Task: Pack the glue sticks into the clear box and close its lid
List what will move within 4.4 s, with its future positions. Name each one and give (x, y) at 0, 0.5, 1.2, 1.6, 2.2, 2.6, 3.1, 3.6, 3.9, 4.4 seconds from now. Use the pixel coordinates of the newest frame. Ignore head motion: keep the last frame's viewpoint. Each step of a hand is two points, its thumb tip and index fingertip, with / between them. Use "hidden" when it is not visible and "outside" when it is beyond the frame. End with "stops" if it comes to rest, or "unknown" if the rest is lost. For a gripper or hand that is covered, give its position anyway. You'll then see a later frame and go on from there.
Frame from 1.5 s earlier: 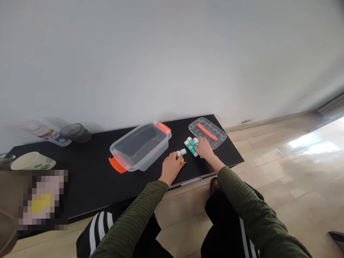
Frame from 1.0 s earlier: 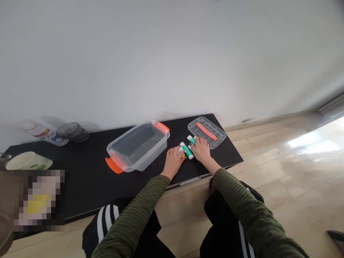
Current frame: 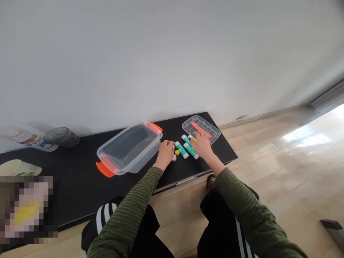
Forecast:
green glue stick: (182, 150) (182, 150) (182, 150) (182, 150) (182, 150) (182, 150) (179, 148) (173, 152) (171, 153) (169, 156)
green glue stick: (191, 150) (190, 150) (187, 149) (182, 146) stops
white glue cap: (174, 158) (174, 158) (174, 158) (174, 158) (174, 158) (170, 152) (166, 151) (161, 146) (160, 146) (162, 149)
left hand: (172, 148)/(174, 144) (177, 157)/(175, 145) (163, 154)/(163, 144) (166, 169)/(168, 169) (150, 145)/(155, 172) (173, 151)/(170, 153) (170, 153)/(167, 152) (160, 144)/(163, 145) (161, 146)/(163, 143) (163, 150)/(165, 146)
right hand: (192, 139)/(192, 133) (195, 153)/(196, 144) (192, 159)/(192, 150) unknown

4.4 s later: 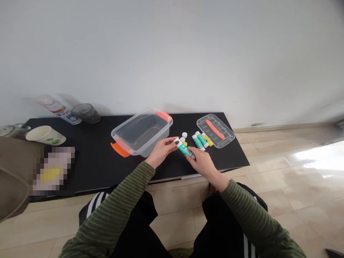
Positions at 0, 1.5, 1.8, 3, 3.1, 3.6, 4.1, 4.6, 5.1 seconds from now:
green glue stick: (184, 149) (163, 160) stops
green glue stick: (202, 140) (202, 140) (202, 140) (202, 140) (202, 140) (202, 140) (202, 140) (189, 142) (189, 142)
yellow glue stick: (208, 140) (206, 137) (205, 138) (191, 140) (191, 140) (187, 143) (173, 151) (169, 157) (169, 156)
white glue cap: (177, 141) (166, 142) stops
white glue cap: (186, 140) (186, 140) (186, 140) (186, 140) (186, 140) (186, 140) (186, 140) (186, 140) (179, 139)
yellow glue cap: (188, 144) (188, 144) (187, 142) (182, 134) (182, 134) (182, 136) (173, 143) hidden hidden
left hand: (179, 142)/(179, 138) (182, 147)/(186, 141) (183, 147)/(187, 145) (184, 136)/(183, 133) (184, 136)/(184, 134) (185, 137)/(184, 135) (173, 144)/(172, 144) (172, 144)/(173, 140) (175, 143)/(178, 141)
right hand: (188, 156)/(187, 149) (211, 141)/(208, 138) (209, 142)/(208, 142) (195, 145)/(192, 140) (194, 145)/(192, 140) (189, 147)/(188, 146) (193, 147)/(191, 146) (191, 145)/(192, 143) (193, 147)/(193, 144)

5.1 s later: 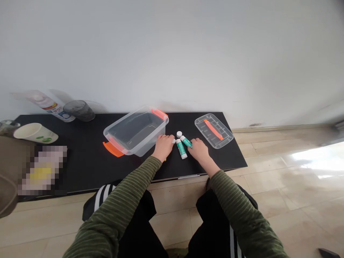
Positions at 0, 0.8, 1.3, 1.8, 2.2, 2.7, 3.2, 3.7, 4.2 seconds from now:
green glue stick: (181, 148) (181, 148) (181, 148) (181, 148) (181, 148) (183, 148) (190, 146) (191, 142) (188, 144)
green glue stick: (187, 142) (185, 142) (185, 144) (178, 144) (170, 155) stops
white glue cap: (174, 140) (178, 135) (178, 135) (174, 138) (175, 142) hidden hidden hidden hidden
left hand: (172, 142)/(175, 141) (179, 133)/(179, 131) (180, 135)/(179, 133) (178, 138)/(178, 138) (176, 142)/(173, 143) (174, 140)/(183, 131) (180, 136)/(182, 133) (184, 134)/(184, 129) (181, 137)/(183, 132)
right hand: (190, 147)/(191, 144) (189, 147)/(188, 142) (188, 149)/(186, 143) (180, 152)/(180, 152) (183, 150)/(185, 147) (185, 154)/(187, 151) (192, 152)/(193, 149) (193, 147)/(191, 140) (190, 149)/(188, 143)

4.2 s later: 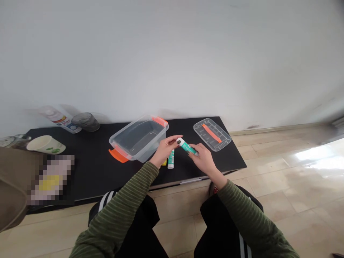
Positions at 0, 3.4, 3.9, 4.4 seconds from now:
clear box with orange latches: (139, 139) (133, 162) stops
green glue stick: (187, 147) (124, 184) (113, 193) (113, 193)
green glue stick: (171, 159) (128, 177) (115, 188) (115, 188)
yellow glue stick: (164, 163) (164, 163) (177, 161) (154, 153)
white glue cap: hidden (114, 180) (102, 187) (102, 187)
yellow glue cap: hidden (177, 153) (178, 153) (155, 143)
left hand: (181, 142)/(182, 137) (121, 174)/(120, 166) stops
right hand: (190, 153)/(187, 147) (142, 168)/(141, 165) (182, 154)/(186, 149) (170, 152)/(171, 149)

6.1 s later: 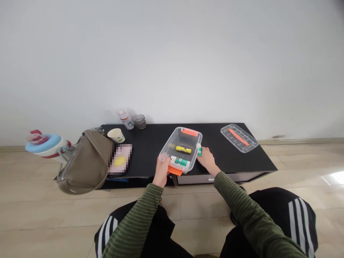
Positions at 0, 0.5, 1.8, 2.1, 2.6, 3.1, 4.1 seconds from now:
clear box with orange latches: (181, 150) (185, 149) (206, 148) (204, 147) (204, 148) (204, 147) (210, 148)
clear lid with orange handle: (239, 138) (239, 138) (239, 138) (238, 137) (236, 136) (237, 133) (210, 142)
green glue stick: (199, 151) (204, 134) (218, 145) stops
white glue cap: (198, 145) (201, 127) (207, 145) (207, 145) (207, 145) (207, 145) hidden
left hand: (172, 159)/(168, 153) (176, 157)/(173, 151) (188, 145)/(188, 141) (188, 139)/(184, 140) (188, 145)/(184, 142) (189, 144)/(185, 142) (192, 139)/(189, 139)
right hand: (199, 155)/(201, 150) (205, 141)/(204, 132) (238, 137)/(233, 135) (249, 152)/(243, 150) (242, 150)/(241, 149) (240, 143)/(238, 144) (229, 129)/(228, 132)

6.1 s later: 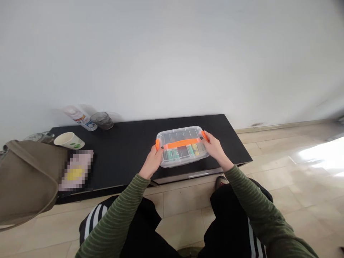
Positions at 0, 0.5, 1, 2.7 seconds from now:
clear box with orange latches: (182, 150) (181, 151) (175, 161) (179, 176)
clear lid with orange handle: (182, 144) (181, 144) (175, 155) (179, 173)
cabinet drawer with silver handle: (198, 175) (198, 175) hidden (203, 188)
left hand: (164, 148)/(162, 147) (163, 155)/(160, 155) (153, 167)/(151, 169) (169, 215)/(172, 211)
right hand: (203, 138)/(203, 133) (198, 176)/(200, 178) unknown

